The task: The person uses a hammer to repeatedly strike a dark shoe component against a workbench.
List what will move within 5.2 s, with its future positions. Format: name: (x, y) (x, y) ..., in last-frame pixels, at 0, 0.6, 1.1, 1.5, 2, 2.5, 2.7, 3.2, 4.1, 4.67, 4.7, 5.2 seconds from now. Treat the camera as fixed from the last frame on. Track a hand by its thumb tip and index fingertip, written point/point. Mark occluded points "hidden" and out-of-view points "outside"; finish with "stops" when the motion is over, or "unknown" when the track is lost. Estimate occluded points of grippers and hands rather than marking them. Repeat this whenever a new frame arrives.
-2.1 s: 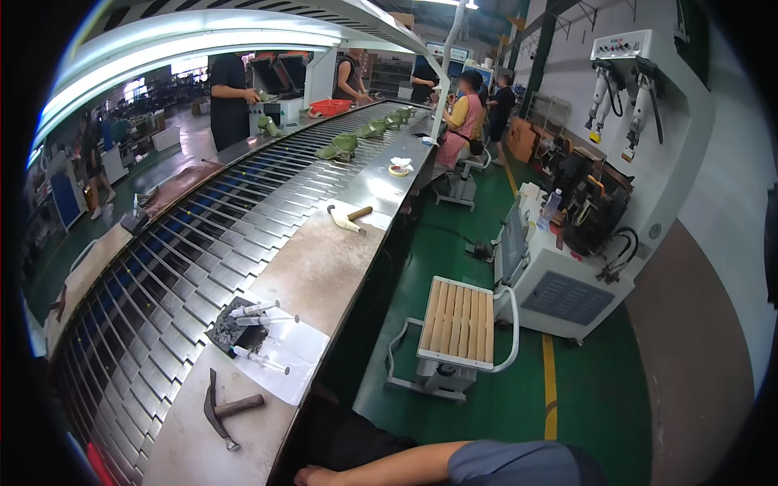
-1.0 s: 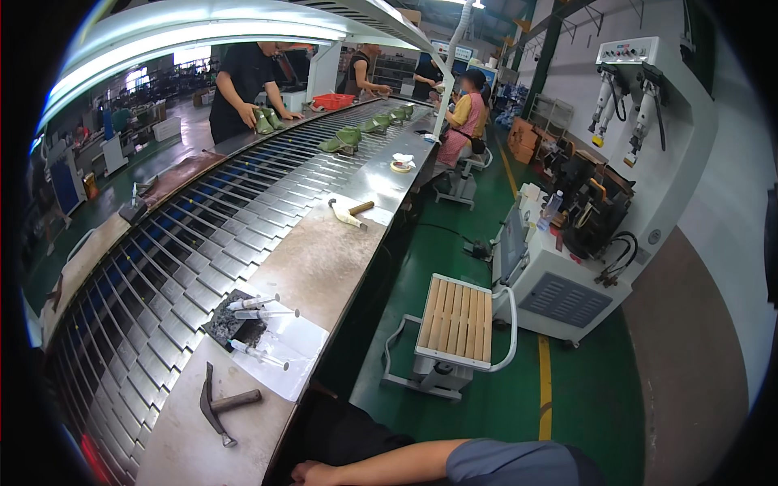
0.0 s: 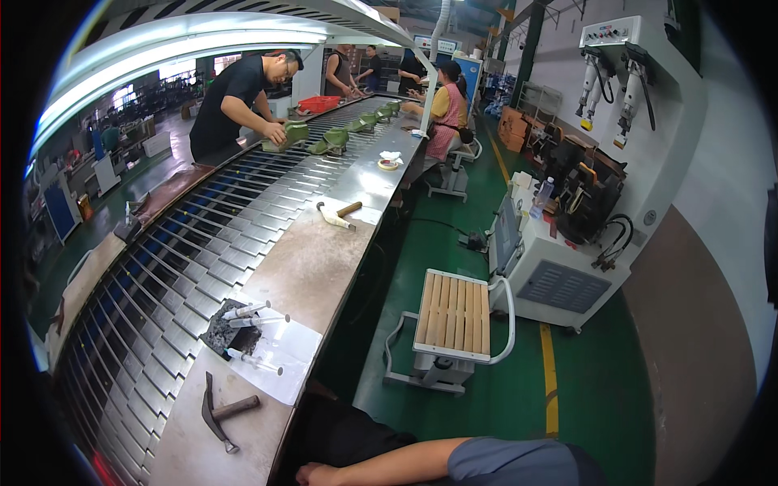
left hand: outside outside outside outside outside outside outside (215, 482)/(207, 483) (207, 477)/(199, 479) outside outside outside
right hand: outside outside outside outside outside outside/(323, 485) outside/(324, 484) outside/(315, 485) outside outside/(322, 484) outside/(323, 484) outside/(340, 485)

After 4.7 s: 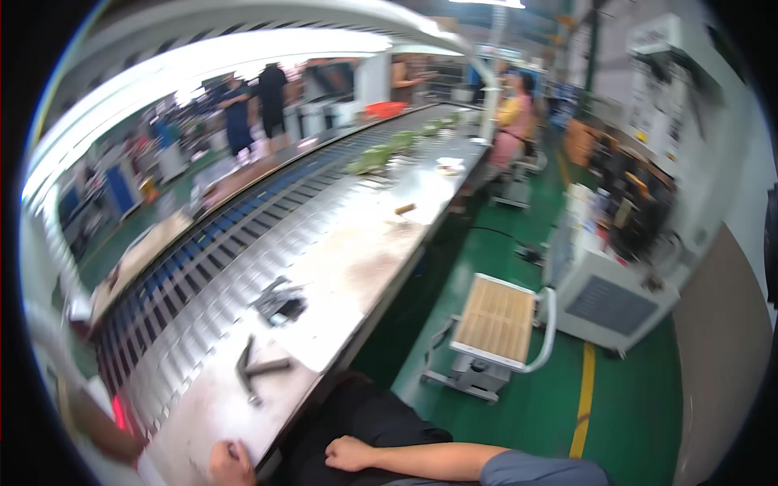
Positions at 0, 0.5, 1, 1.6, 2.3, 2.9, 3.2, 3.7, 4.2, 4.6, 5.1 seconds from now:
left hand: (236, 439)/(232, 444) (251, 439)/(242, 442) (256, 444)/(246, 447) (252, 450)/(243, 449) (249, 448)/(243, 450) (247, 450)/(240, 450) (247, 450)/(239, 451) (242, 451)/(237, 453) stops
right hand: (328, 457)/(335, 456) (338, 460)/(350, 461) (339, 460)/(348, 460) (323, 469)/(336, 468) (322, 465)/(336, 465) (321, 467)/(334, 468) (319, 467)/(334, 468) (315, 468)/(332, 469) (319, 471)/(332, 470) (317, 470)/(334, 470) (313, 473)/(330, 472)

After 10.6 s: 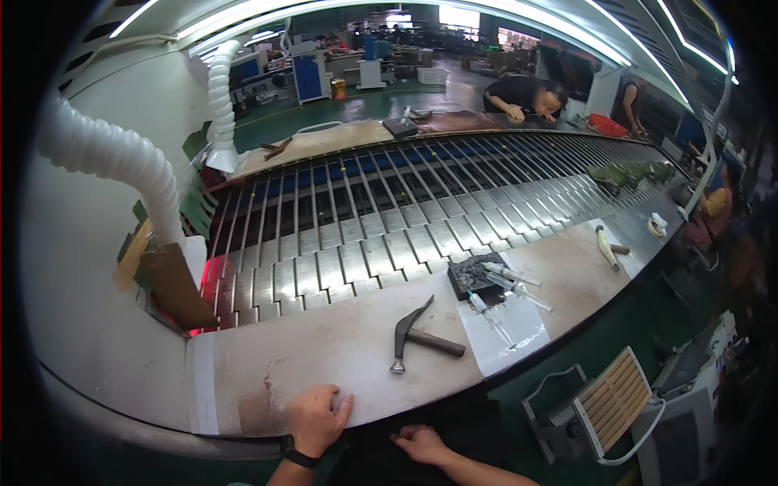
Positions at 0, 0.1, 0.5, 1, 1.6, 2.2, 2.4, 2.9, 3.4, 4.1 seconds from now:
left hand: (351, 396)/(339, 393) (346, 396)/(334, 392) (338, 397)/(327, 392) (333, 397)/(322, 392) (323, 395)/(315, 392) (320, 398)/(312, 393) (320, 397)/(313, 393) (319, 397)/(311, 393) (413, 479)/(408, 471) (426, 483)/(434, 469)
right hand: (389, 434)/(401, 440) (388, 434)/(398, 441) (384, 434)/(396, 441) (380, 437)/(392, 444) (374, 435)/(385, 442) (373, 442)/(386, 448) (374, 439)/(386, 445) (373, 441)/(385, 446) (392, 426)/(398, 438) outside/(336, 482)

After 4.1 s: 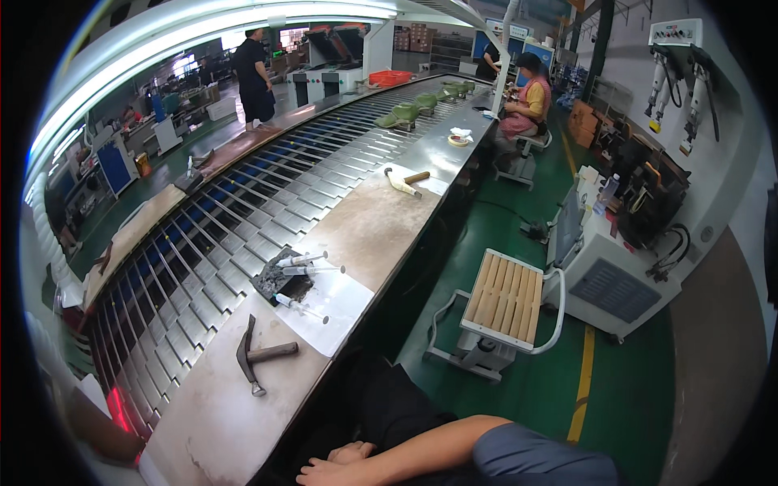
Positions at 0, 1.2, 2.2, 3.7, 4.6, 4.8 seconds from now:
left hand: (378, 458)/(375, 444) (283, 442)/(257, 424) (279, 435)/(245, 415) (278, 441)/(239, 418) stops
right hand: outside (336, 438)/(340, 425) (333, 439)/(342, 430) outside stops

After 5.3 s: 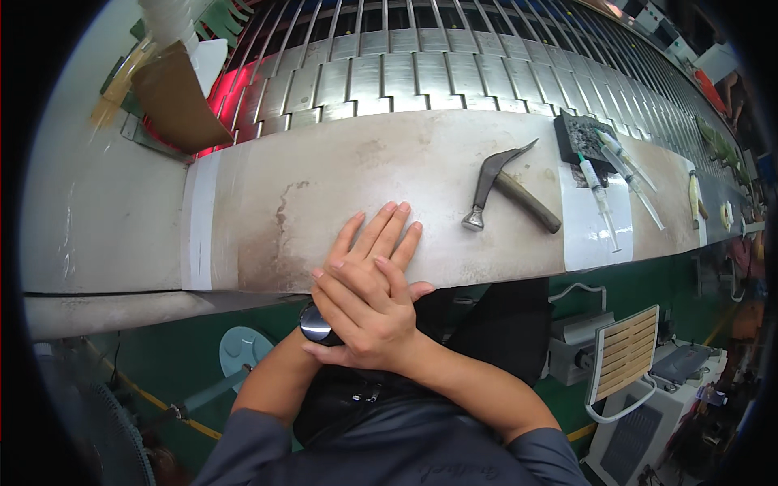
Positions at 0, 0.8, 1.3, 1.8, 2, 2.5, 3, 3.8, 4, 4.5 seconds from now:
left hand: (431, 283)/(415, 221) (426, 287)/(412, 223) (427, 284)/(413, 224) (420, 286)/(408, 225) (428, 286)/(417, 226) (389, 272)/(373, 217) (377, 260)/(362, 209) (377, 264)/(379, 221) (369, 257)/(356, 208) (368, 260)/(356, 210)
right hand: (307, 337)/(320, 287) (320, 344)/(320, 322) (320, 342)/(329, 325) (316, 343)/(315, 323) (322, 340)/(317, 315) (289, 344)/(300, 329) (283, 340)/(294, 322) (282, 340)/(292, 323) (279, 341)/(287, 324) (284, 340)/(278, 315)

